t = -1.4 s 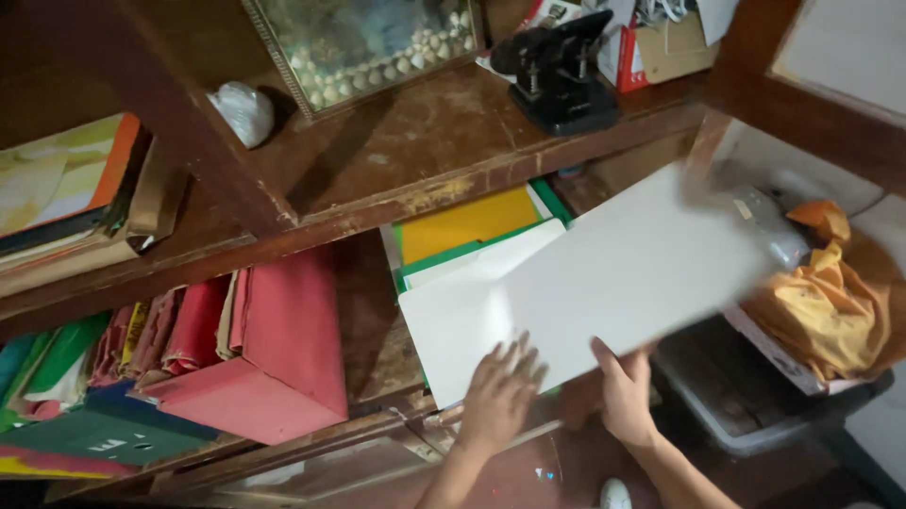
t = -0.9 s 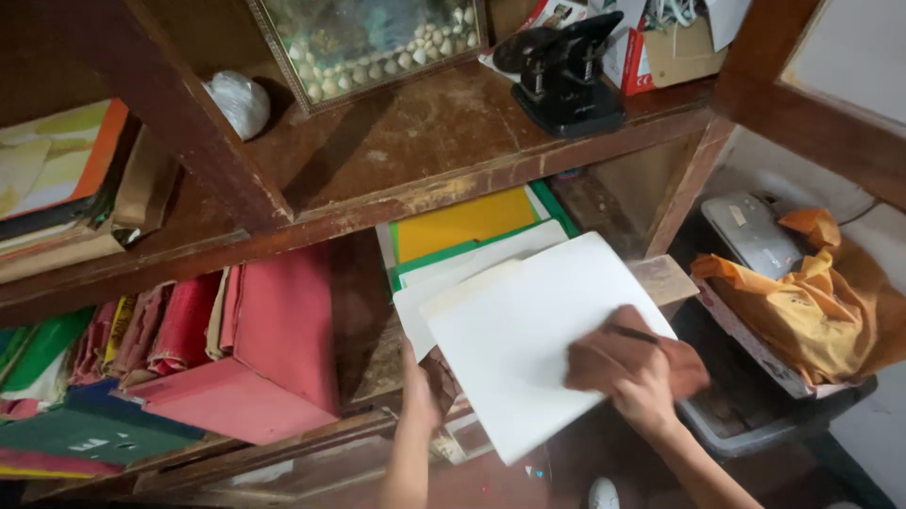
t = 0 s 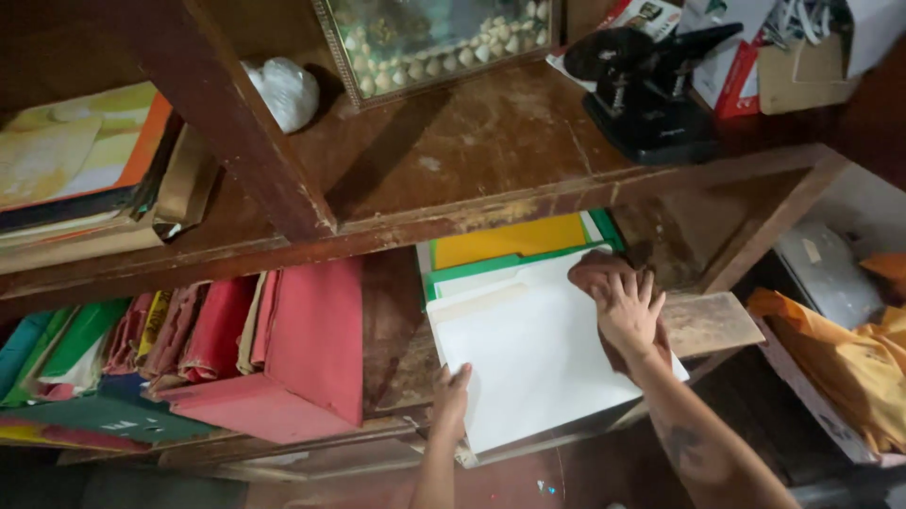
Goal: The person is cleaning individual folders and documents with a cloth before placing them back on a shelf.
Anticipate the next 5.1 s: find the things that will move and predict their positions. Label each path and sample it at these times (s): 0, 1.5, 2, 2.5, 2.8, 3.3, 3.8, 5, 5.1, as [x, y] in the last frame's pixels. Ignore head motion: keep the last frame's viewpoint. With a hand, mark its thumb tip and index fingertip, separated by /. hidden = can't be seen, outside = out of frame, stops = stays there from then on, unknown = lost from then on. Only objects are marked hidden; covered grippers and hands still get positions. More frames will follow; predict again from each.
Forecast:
brown cloth: [609, 290] [659, 439] [590, 387] [554, 303] [556, 275] [723, 339] [702, 395] [560, 339] [499, 352]
white folder: [545, 353] [539, 410] [521, 325] [529, 250] [533, 231] [524, 258] stops
white folder: [474, 284] [474, 284] [474, 284] [474, 284] [474, 284] [548, 332] [549, 384] [538, 378] [559, 373]
left hand: [466, 363]/[461, 362] [473, 391]/[470, 367] [445, 334]/[427, 311] [443, 260]/[411, 251] [498, 275]/[474, 253] [456, 363]/[424, 350] [471, 410]/[440, 392] [455, 401]/[447, 396] [449, 397]/[446, 394]
right hand: [595, 288]/[608, 279] [692, 415]/[673, 433] [592, 347]/[592, 345] [556, 268]/[547, 274] [549, 241]/[560, 247] [697, 327]/[701, 329] [669, 390]/[678, 387] [556, 354]/[529, 333] [500, 397]/[485, 377]

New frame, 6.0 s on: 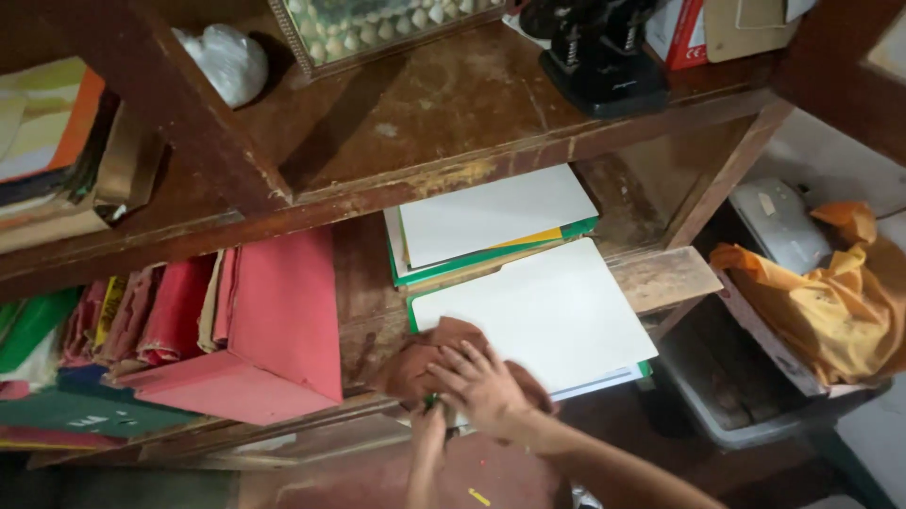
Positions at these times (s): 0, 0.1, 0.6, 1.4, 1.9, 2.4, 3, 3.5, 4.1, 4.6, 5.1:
brown cloth: [446, 368] [479, 342] [582, 297] [604, 281] [492, 307] [547, 297] [564, 337] [584, 329] [578, 280] [557, 224] [537, 324]
white folder: [535, 322] [538, 323] [528, 334] [519, 340] [520, 331] [513, 337] [505, 327] [513, 330] [491, 295] [493, 229] [497, 228]
green folder with printed cover: [602, 382] [602, 382] [542, 405] [542, 404] [532, 398] [524, 404] [521, 399] [533, 400] [541, 371] [536, 337] [530, 339]
left hand: [445, 396]/[445, 394] [451, 388]/[450, 393] [446, 382]/[453, 386] [445, 372]/[441, 387] [435, 365]/[422, 375] [440, 367]/[432, 372] [441, 363]/[430, 377] [437, 367]/[422, 375] [454, 384]/[449, 372] [443, 369]/[440, 358] [443, 365]/[436, 354]
right hand: [453, 388]/[433, 361] [499, 365]/[464, 338] [575, 331]/[551, 300] [571, 310]/[576, 277] [499, 344]/[473, 319] [522, 343]/[520, 304] [579, 385]/[562, 353] [615, 363]/[586, 343] [641, 314]/[604, 285] [592, 283]/[552, 235] [549, 311]/[521, 316]

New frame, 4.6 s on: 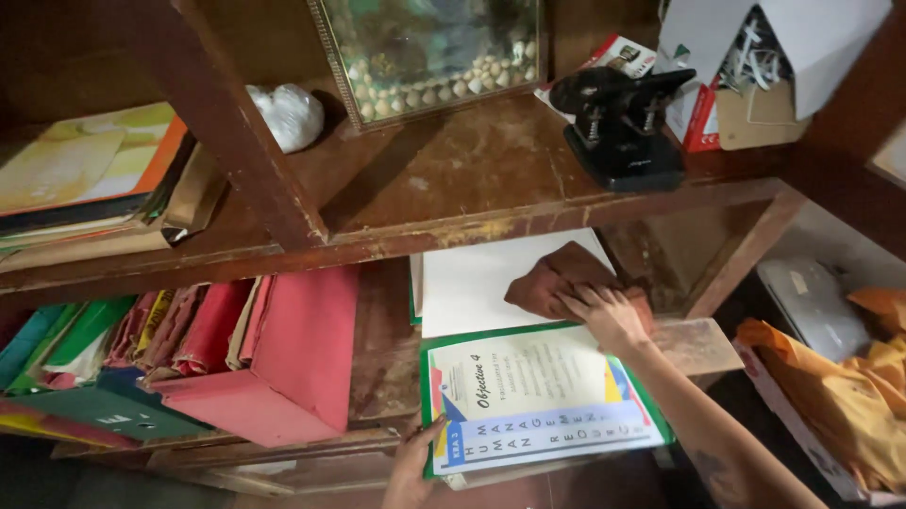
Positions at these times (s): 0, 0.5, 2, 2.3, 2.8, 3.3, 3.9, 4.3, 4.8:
brown cloth: [569, 284] [539, 382] [619, 338] [474, 384] [614, 350] [516, 425] [698, 472] [517, 381] [634, 352]
green folder with printed cover: [541, 396] [537, 393] [542, 398] [546, 392] [533, 401] [572, 434] [548, 397] [538, 383] [525, 387]
left hand: [445, 418]/[443, 407] [445, 414]/[440, 403] [463, 400]/[449, 402] [449, 414]/[448, 418] [450, 407]/[442, 405] [471, 412]/[478, 415] [471, 408]/[461, 402] [449, 400]/[454, 400] [445, 396]/[447, 394]
right hand: [602, 346]/[563, 294] [552, 370]/[524, 372] [596, 362]/[606, 335] [458, 417]/[454, 385] [597, 385]/[596, 351] [564, 477]/[531, 451] [711, 429]/[702, 418] [491, 441]/[506, 398] [604, 347]/[617, 326]

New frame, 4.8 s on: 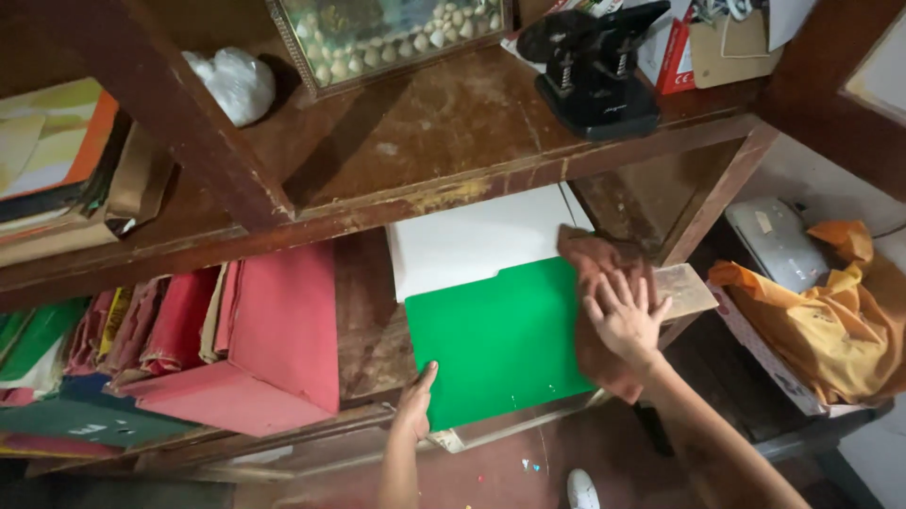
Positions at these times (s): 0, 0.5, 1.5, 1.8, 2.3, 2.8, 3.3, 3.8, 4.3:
brown cloth: [609, 297] [459, 347] [523, 248] [517, 241] [500, 243] [524, 271] [469, 362] [450, 333] [1, 182]
green folder with printed cover: [510, 342] [519, 328] [486, 233] [480, 217] [483, 231] [441, 256] stops
left hand: [433, 362]/[434, 361] [437, 378]/[424, 370] [395, 248]/[383, 247] [482, 289]/[464, 245] [473, 282]/[456, 245] [479, 325]/[443, 293] [368, 403]/[334, 359] [224, 437]/[201, 418] outside
right hand: [581, 295]/[592, 275] [481, 416]/[464, 354] [545, 274]/[527, 256] [536, 275]/[513, 241] [518, 270]/[502, 240] [526, 295]/[525, 256] [466, 342]/[473, 299] [452, 308]/[465, 268] [12, 258]/[51, 171]

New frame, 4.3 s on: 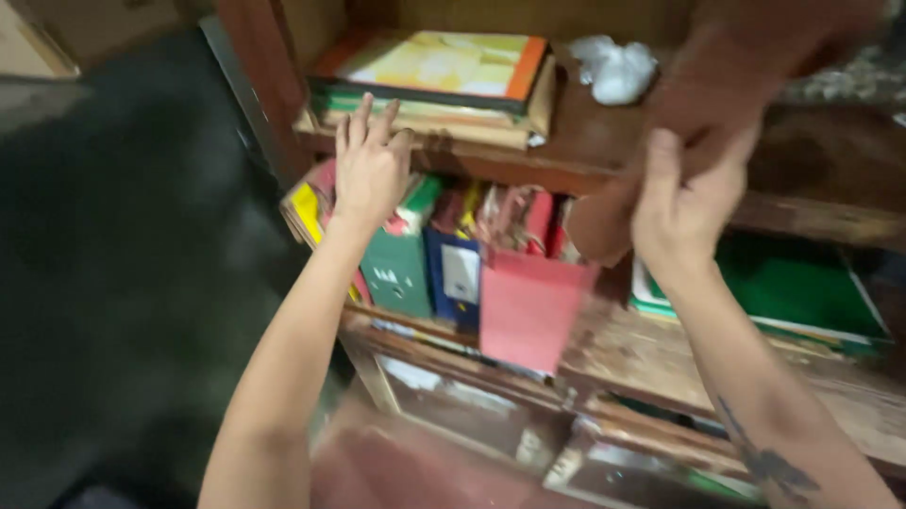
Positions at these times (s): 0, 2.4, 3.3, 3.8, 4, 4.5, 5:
brown cloth: [715, 92] outside [678, 401] [852, 436] [675, 388] [869, 439] [751, 414]
orange folder with yellow cover: [432, 66] [710, 412] [714, 428] [719, 432] [721, 440] [720, 430] [712, 433]
left hand: [408, 149]/[407, 145] [651, 381]/[650, 370] [619, 389]/[611, 389] [646, 380]/[619, 387] [632, 382]/[608, 388] [644, 381]/[607, 385] [636, 382]/[602, 384]
right hand: [673, 138]/[733, 98] outside [648, 407]/[651, 381] [794, 412]/[808, 393] [661, 402]/[659, 380] [812, 421]/[830, 404] [722, 429]/[727, 407]

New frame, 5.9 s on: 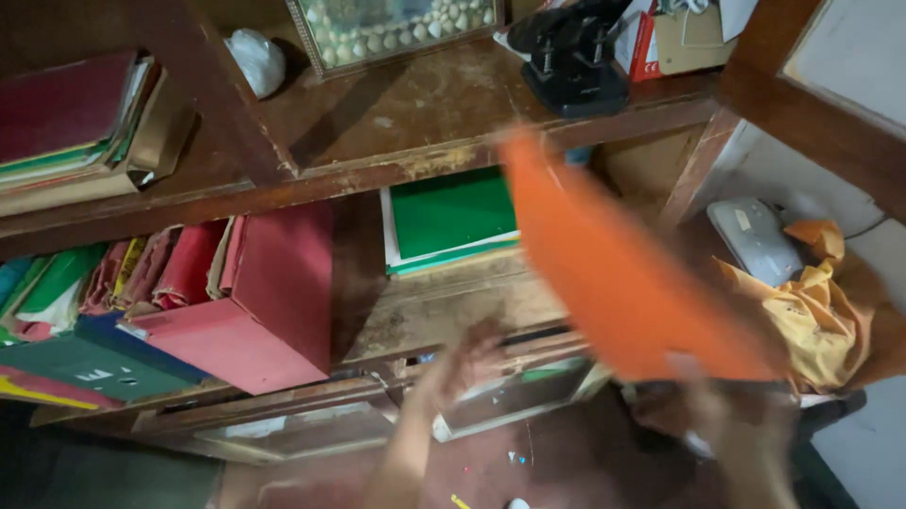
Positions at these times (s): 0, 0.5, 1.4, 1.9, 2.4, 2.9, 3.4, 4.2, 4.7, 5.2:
brown cloth: [672, 410] [647, 412] [565, 278] [417, 316] [491, 316] [561, 335] [581, 274] [519, 230] [507, 230] [468, 247]
orange folder with yellow cover: [630, 283] [526, 336] [496, 339] [504, 341] [505, 338] [497, 327] [491, 275] [457, 238] [473, 235] [411, 208]
left hand: [467, 321]/[496, 322] [445, 350]/[448, 348] [412, 341]/[417, 348] [406, 350]/[413, 353] [415, 334]/[406, 348] [415, 339]/[418, 342] [414, 314]/[401, 287] [459, 283]/[441, 241] [463, 284]/[450, 238] [393, 277]/[390, 253]
right hand: [675, 362]/[697, 347] [665, 370]/[658, 374] [536, 290]/[544, 268] [429, 348]/[421, 320] [468, 381]/[473, 335] [582, 379]/[564, 354] [603, 308]/[579, 287] [519, 268]/[508, 232] [501, 260]/[500, 239] [484, 232]/[489, 221]

